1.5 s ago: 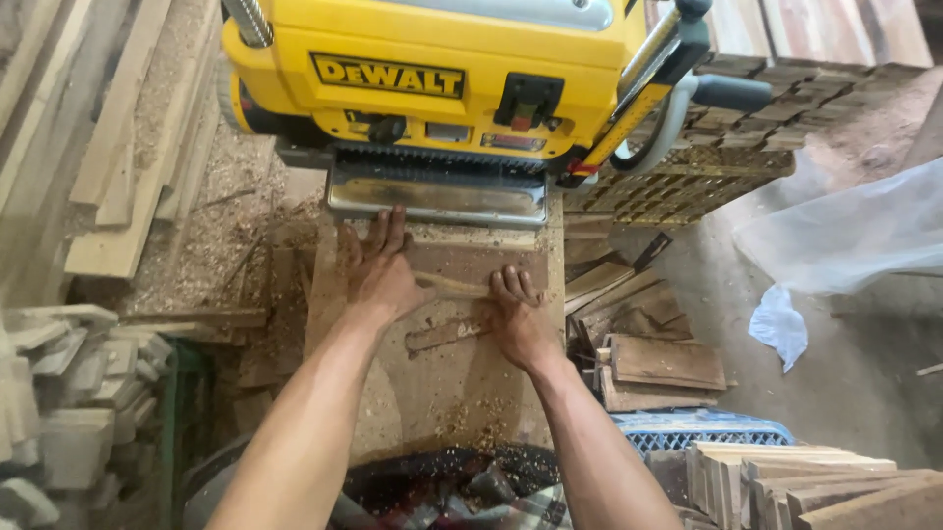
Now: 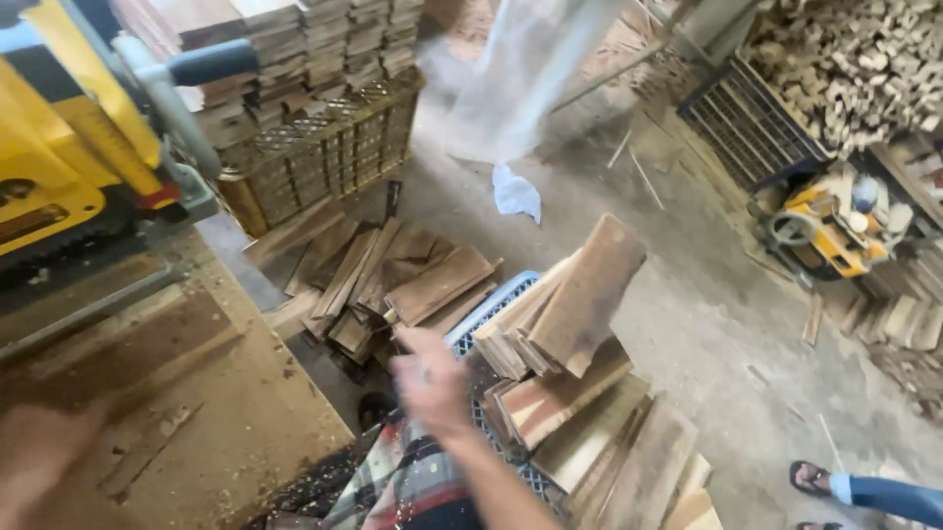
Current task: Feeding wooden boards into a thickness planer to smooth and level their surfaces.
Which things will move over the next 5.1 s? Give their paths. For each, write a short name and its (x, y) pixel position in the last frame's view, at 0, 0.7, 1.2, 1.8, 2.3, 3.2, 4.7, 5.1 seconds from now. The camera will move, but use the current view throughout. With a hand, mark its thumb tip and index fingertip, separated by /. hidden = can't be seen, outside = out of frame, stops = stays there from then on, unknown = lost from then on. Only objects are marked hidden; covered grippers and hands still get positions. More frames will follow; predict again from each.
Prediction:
light brown wooden board: (586, 291) (612, 306) (654, 308) (590, 315) (292, 315) (125, 330) (81, 265) (65, 257)
right hand: (401, 366)/(397, 337) (614, 384)/(607, 378) (699, 373)/(671, 361) (618, 388)/(604, 364) (354, 393)/(333, 369) (196, 405)/(187, 352) (160, 321)/(148, 268) (171, 324)/(154, 273)

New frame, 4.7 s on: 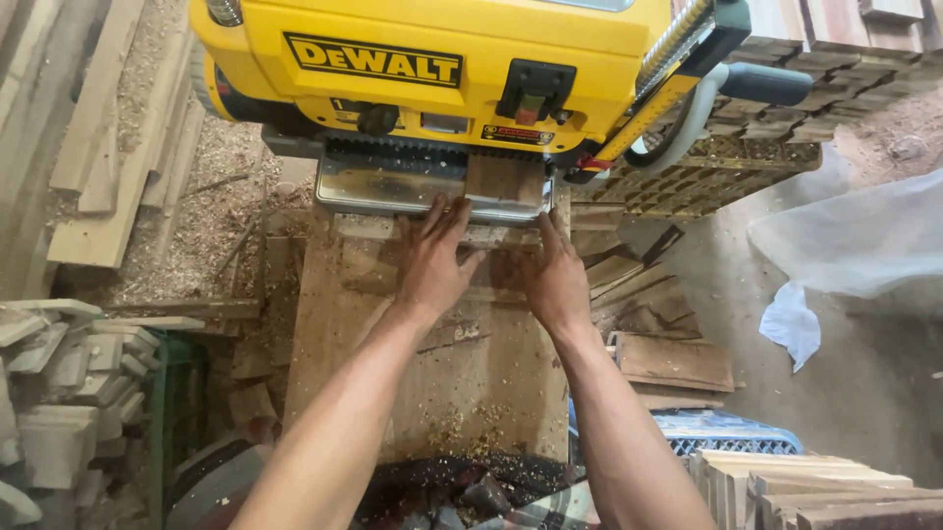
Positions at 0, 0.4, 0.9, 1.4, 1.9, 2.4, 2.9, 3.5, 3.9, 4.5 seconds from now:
left hand: (483, 254)/(471, 202) (477, 282)/(471, 218) (457, 277)/(472, 217) (463, 288)/(470, 219) (485, 290)/(472, 219) stops
right hand: (520, 260)/(541, 213) (523, 268)/(538, 217) (527, 286)/(540, 218) (533, 282)/(539, 217) (526, 280)/(536, 218) (529, 283)/(537, 219) (531, 285)/(537, 220) stops

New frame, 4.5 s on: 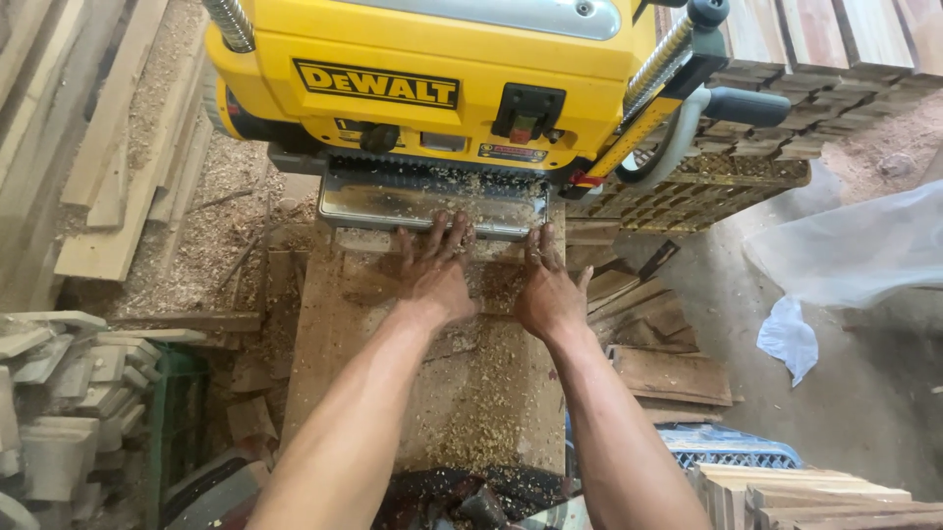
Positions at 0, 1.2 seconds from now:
dark reddish-brown wooden board: (858, 521) outside
left hand: (485, 301)/(469, 234) outside
right hand: (532, 300)/(532, 234) outside

